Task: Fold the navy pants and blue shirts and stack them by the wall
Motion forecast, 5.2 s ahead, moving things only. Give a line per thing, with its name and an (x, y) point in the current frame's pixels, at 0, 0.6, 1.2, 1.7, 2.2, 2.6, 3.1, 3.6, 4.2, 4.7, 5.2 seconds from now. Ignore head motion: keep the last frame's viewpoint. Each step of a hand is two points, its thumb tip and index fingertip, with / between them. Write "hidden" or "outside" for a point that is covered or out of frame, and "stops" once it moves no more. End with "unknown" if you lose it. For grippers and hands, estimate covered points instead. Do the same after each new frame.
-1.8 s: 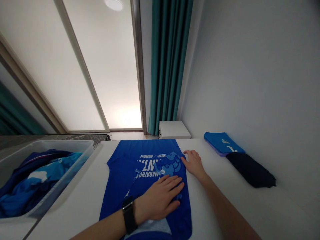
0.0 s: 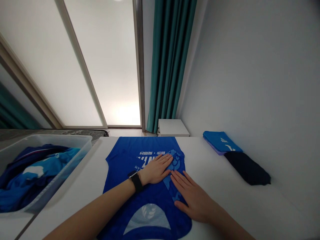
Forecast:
left hand: (171, 171)/(173, 159) (173, 172)/(175, 160) (199, 211)/(190, 177) (200, 215)/(191, 177) (187, 191)/(183, 169) (176, 168)/(180, 159) (179, 164)/(182, 155) (176, 163)/(177, 153) (139, 168)/(142, 155) (126, 177)/(129, 162) (127, 176)/(131, 161)
right hand: (175, 205)/(169, 178) (184, 196)/(175, 181) (189, 170)/(179, 165) (187, 166)/(179, 159) (185, 163)/(178, 157) (184, 169)/(182, 159) (179, 176)/(181, 164) (178, 176)/(180, 163) (179, 173)/(180, 161) (150, 187)/(150, 169) (159, 173)/(158, 160)

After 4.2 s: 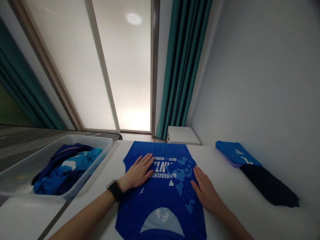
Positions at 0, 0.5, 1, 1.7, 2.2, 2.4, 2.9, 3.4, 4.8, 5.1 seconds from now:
blue marathon T-shirt: (160, 169) (160, 169) (160, 169) (160, 174) (161, 176) (160, 177) (160, 179) (160, 182) (160, 188) (161, 188)
left hand: (154, 171)/(156, 159) (141, 178)/(144, 164) (143, 178)/(146, 164) (143, 188)/(148, 171) (146, 187)/(153, 172) (146, 191)/(154, 175) (146, 196)/(153, 179) (148, 177)/(152, 164) (130, 144)/(129, 146) (133, 144)/(132, 146)
right hand: (192, 181)/(192, 169) (164, 191)/(164, 174) (172, 179)/(171, 166) (173, 188)/(172, 172) (173, 183)/(171, 171) (173, 187)/(169, 175) (174, 195)/(169, 179) (175, 176)/(172, 165) (189, 149)/(189, 151) (186, 148)/(186, 151)

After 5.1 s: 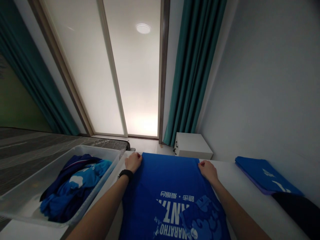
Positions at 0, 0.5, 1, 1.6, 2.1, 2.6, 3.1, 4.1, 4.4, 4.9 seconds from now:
left hand: (141, 156)/(140, 159) (139, 154)/(139, 156) (137, 166)/(139, 166) (132, 177)/(135, 177) (140, 155)/(139, 157) (145, 152)/(143, 152) (144, 151)/(144, 152) (141, 142)/(141, 142) (138, 151)/(139, 155) (140, 167)/(139, 168)
right hand: (200, 164)/(200, 166) (204, 162)/(204, 159) (211, 178)/(209, 174) (210, 186)/(209, 189) (204, 165)/(203, 166) (201, 159)/(201, 159) (197, 157)/(197, 159) (207, 147)/(207, 147) (209, 159)/(208, 164) (200, 176)/(206, 178)

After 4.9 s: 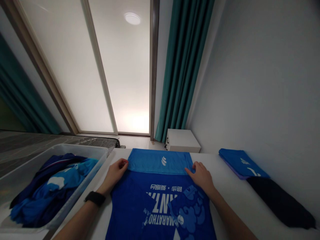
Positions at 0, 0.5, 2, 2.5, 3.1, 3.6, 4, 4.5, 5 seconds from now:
blue marathon T-shirt: (161, 201) (161, 201) (162, 193) (162, 193) (162, 194) (161, 199) stops
left hand: (129, 163)/(128, 164) (128, 164)/(128, 164) (128, 133)/(126, 133) (128, 134)/(126, 134) (132, 135)/(130, 134) (142, 156)/(140, 147) (144, 161)/(142, 153) (141, 161)/(140, 153) (141, 161)/(140, 153)
right hand: (188, 168)/(193, 170) (199, 165)/(198, 167) (201, 137)/(200, 137) (194, 133)/(192, 135) (193, 138)/(191, 139) (194, 158)/(190, 155) (193, 166)/(192, 159) (199, 167)/(198, 160) (198, 171)/(192, 166)

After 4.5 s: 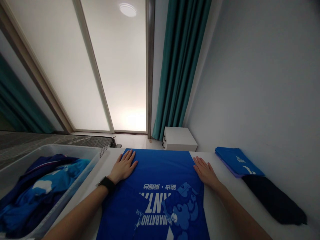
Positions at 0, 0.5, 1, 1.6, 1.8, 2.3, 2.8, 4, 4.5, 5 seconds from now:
left hand: (136, 162)/(135, 153) (136, 161)/(135, 153) (184, 184)/(187, 179) (198, 189)/(193, 187) (194, 188)/(190, 186) (189, 186)/(192, 184) (187, 180)/(191, 178) (195, 197)/(198, 192) (197, 191)/(196, 188) (193, 196)/(192, 181)
right hand: (195, 166)/(194, 159) (194, 171)/(188, 166) (211, 196)/(199, 187) (203, 187)/(201, 187) (210, 184)/(204, 184) outside/(187, 212) (194, 221)/(194, 196) (189, 237)/(193, 207) (194, 231)/(193, 204) (201, 200)/(197, 185)

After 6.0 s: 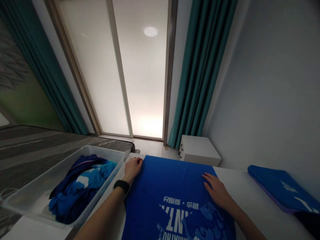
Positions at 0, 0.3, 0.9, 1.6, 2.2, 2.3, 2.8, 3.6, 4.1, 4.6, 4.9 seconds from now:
blue marathon T-shirt: (177, 217) (176, 213) (175, 208) (176, 209) (175, 214) (177, 210) (176, 214) (175, 215) (175, 216) (175, 212) (176, 210)
left hand: (141, 160)/(142, 161) (145, 156)/(144, 159) (146, 155)/(145, 158) (147, 156)/(147, 156) unknown
right hand: (205, 181)/(202, 175) (205, 176)/(202, 172) (211, 167)/(208, 168) (213, 167)/(213, 169) (215, 165)/(212, 163) (215, 164)/(213, 162) (225, 176)/(221, 174) (227, 199)/(222, 198) (227, 190)/(222, 187) (215, 174)/(212, 173) (214, 171)/(212, 172)

